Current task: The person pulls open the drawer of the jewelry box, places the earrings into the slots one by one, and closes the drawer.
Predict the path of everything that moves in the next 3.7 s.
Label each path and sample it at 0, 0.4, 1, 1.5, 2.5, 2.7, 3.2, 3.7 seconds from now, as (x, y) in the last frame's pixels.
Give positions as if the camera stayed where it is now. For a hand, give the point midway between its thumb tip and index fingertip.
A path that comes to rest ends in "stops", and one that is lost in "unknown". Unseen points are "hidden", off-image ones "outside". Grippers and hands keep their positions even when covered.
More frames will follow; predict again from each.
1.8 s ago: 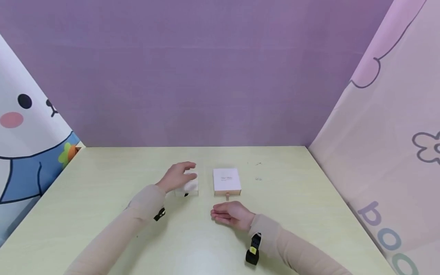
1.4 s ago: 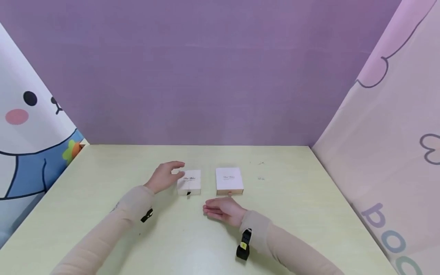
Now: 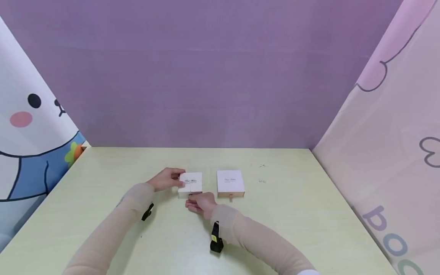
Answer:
right hand: (186, 197) (187, 198) (187, 200) (186, 205) (186, 209) (186, 209) (186, 209) (189, 213)

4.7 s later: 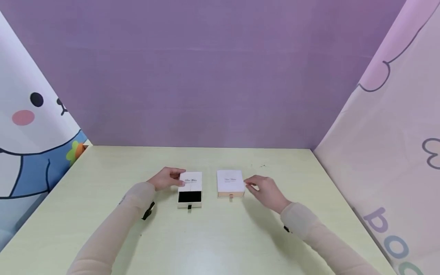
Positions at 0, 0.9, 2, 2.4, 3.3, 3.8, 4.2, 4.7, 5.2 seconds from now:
star stud earring: hidden (265, 181) (263, 181) (264, 180) (257, 174) (250, 175) (242, 176) (233, 179) (221, 183)
right hand: (244, 186) (266, 179) (263, 183) (265, 181) (257, 176) (250, 177) (242, 179) (233, 182) (221, 187)

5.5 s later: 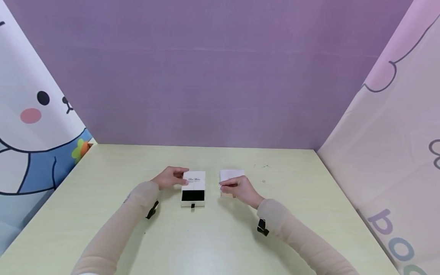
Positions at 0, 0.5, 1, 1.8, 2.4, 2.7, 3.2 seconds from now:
star stud earring: (219, 184) (213, 186) (206, 187) (201, 189) (194, 191) (190, 195) (189, 197)
right hand: (219, 187) (213, 189) (206, 190) (200, 192) (193, 193) (190, 195) (188, 198)

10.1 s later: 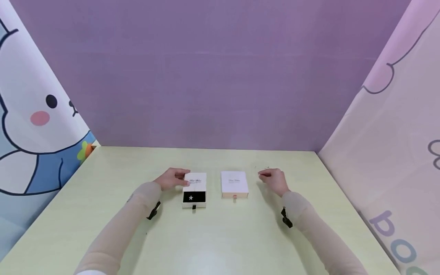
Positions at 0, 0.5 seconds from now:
star stud earring: (258, 174) (249, 173)
right hand: (258, 176) (249, 175)

